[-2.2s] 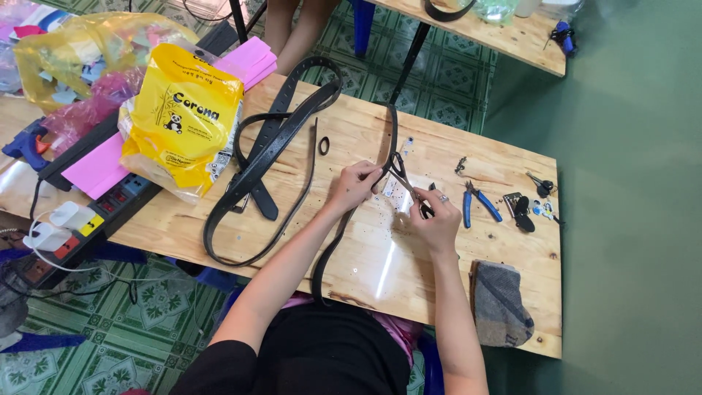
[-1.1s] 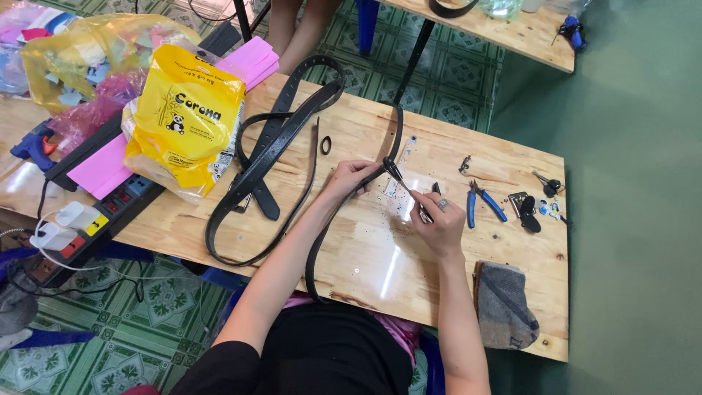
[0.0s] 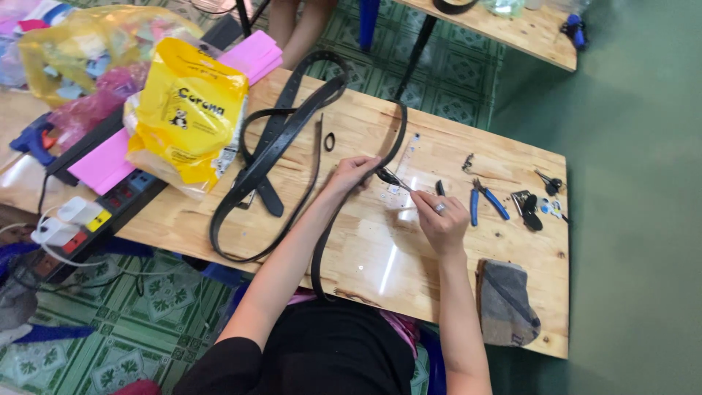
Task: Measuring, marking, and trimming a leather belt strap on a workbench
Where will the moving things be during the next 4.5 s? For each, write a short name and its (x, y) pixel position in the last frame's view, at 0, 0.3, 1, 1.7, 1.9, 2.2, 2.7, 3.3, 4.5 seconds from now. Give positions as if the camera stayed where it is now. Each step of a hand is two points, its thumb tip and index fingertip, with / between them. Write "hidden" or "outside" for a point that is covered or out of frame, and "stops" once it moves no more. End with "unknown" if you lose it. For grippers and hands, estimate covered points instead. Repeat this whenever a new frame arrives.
black-handled scissors: (409, 191) (409, 189) (409, 198) (406, 193) (412, 183) (415, 181) (418, 184) (413, 182) (419, 180)
left hand: (379, 158)/(380, 163) (383, 160)/(383, 166) (384, 159)/(384, 167) (382, 161)/(385, 170) (383, 160)/(386, 169) (387, 170)/(389, 175) (386, 160)/(388, 167) (387, 157)/(390, 164) (389, 163)/(390, 170)
right hand: (420, 197)/(410, 197) (421, 193)/(416, 193) (414, 196)/(414, 202) (418, 191)/(414, 193) (415, 188)/(414, 187) (419, 182)/(416, 183) (420, 189)/(420, 189) (414, 185)/(414, 196) (433, 203)/(431, 183)

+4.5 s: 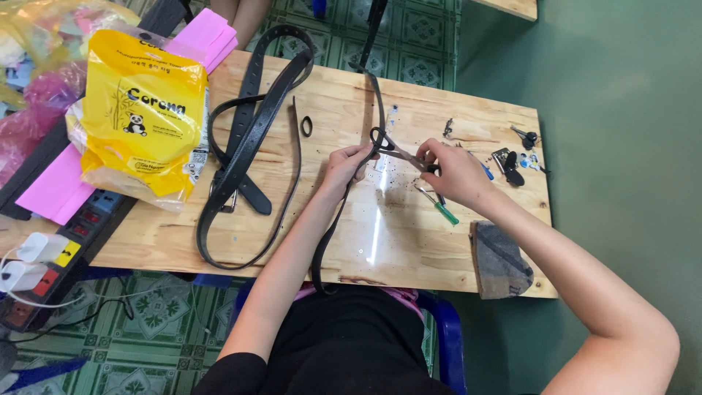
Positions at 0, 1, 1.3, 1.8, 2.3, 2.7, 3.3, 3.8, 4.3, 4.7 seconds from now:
narrow black leather belt strap: (354, 176) (359, 162) (359, 162) (357, 163) (357, 164) (357, 165) (362, 172) (366, 176) (359, 173) (353, 173)
right hand: (426, 178)/(421, 158) (416, 170)/(407, 155) (415, 161)/(409, 156) (414, 160)/(413, 156) (410, 162)/(405, 154) (413, 164)/(408, 155) (415, 159)/(411, 156) (420, 166)/(420, 162) (415, 173)/(428, 159) (418, 152)/(417, 151)

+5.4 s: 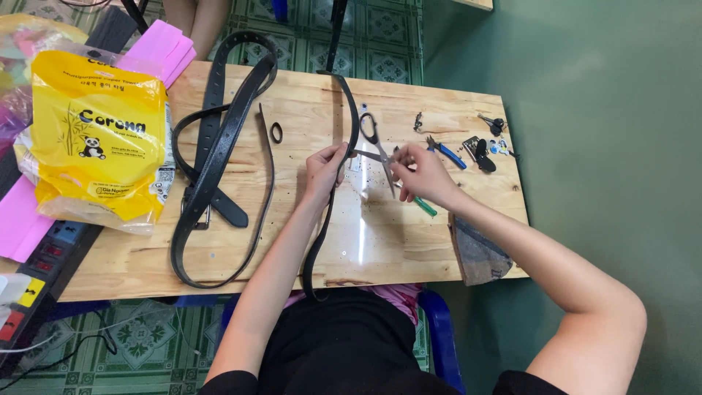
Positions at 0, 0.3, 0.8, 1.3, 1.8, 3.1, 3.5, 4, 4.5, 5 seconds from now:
narrow black leather belt strap: (337, 174) (337, 175) (340, 175) (333, 172) (332, 172) (326, 172) (337, 171) (351, 171) (349, 169) (358, 173)
left hand: (346, 141)/(351, 149) (349, 143)/(352, 150) (347, 143)/(349, 149) (342, 141)/(348, 149) (341, 139)/(344, 143) (333, 134)/(339, 144) (351, 147)/(347, 147) (359, 164)/(357, 150) (357, 164)/(353, 148) (365, 172)/(362, 155)
right hand: (392, 169)/(389, 163) (405, 167)/(387, 153) (387, 161)/(396, 164) (393, 166)/(380, 157) (380, 166)/(382, 181) (386, 167)/(386, 158) (386, 168)/(383, 167) (372, 173)/(368, 148) (366, 175)/(360, 163) (372, 169)/(370, 160)

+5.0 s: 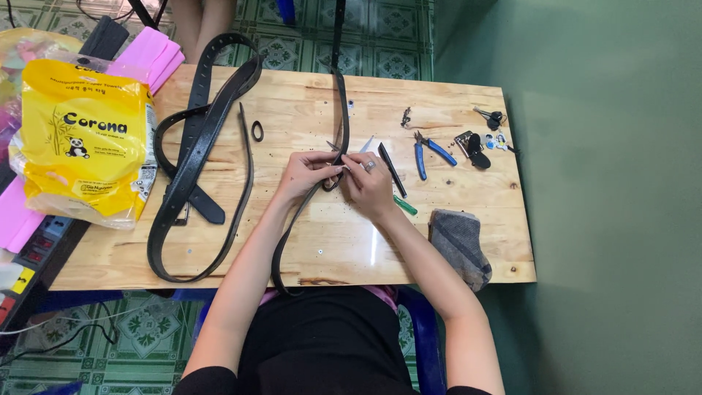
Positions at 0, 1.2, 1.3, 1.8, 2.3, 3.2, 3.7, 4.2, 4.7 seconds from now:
narrow black leather belt strap: (331, 171) (327, 169) (323, 169) (320, 170) (316, 168) (318, 161) (326, 167) stops
blue-handled cutting pliers: (428, 151) (428, 151) (428, 151) (428, 151) (425, 148) (373, 137) (363, 166) stops
left hand: (340, 170)/(339, 152) (336, 167)/(338, 145) (331, 161)/(332, 138) (329, 158)/(332, 141) (325, 147)/(326, 139) (326, 147)/(327, 139) (334, 154)/(336, 145) (333, 159)/(336, 148) (333, 161)/(336, 150)
right hand: (343, 166)/(341, 157) (350, 166)/(353, 167) (348, 165)/(352, 170) (348, 161)/(352, 168) (412, 163)/(431, 157) (372, 146)/(366, 107) (356, 173)/(355, 146) (345, 173)/(347, 150) (348, 172)/(349, 150)

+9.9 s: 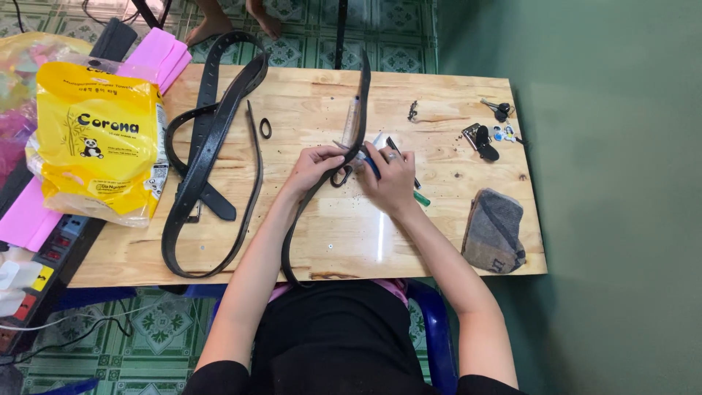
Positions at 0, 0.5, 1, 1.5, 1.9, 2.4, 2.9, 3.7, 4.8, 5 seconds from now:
narrow black leather belt strap: (335, 170) (327, 177) (329, 171) (321, 173) (307, 177) (299, 175) (300, 173) (301, 164) (310, 173) (312, 169)
left hand: (345, 159)/(349, 151) (345, 157)/(348, 147) (344, 154)/(346, 145) (333, 142)/(335, 132) (315, 134)/(307, 125) (307, 135)/(294, 120) (291, 144)/(295, 128) (303, 134)/(291, 114) (303, 129)/(307, 129) (302, 133)/(309, 128)

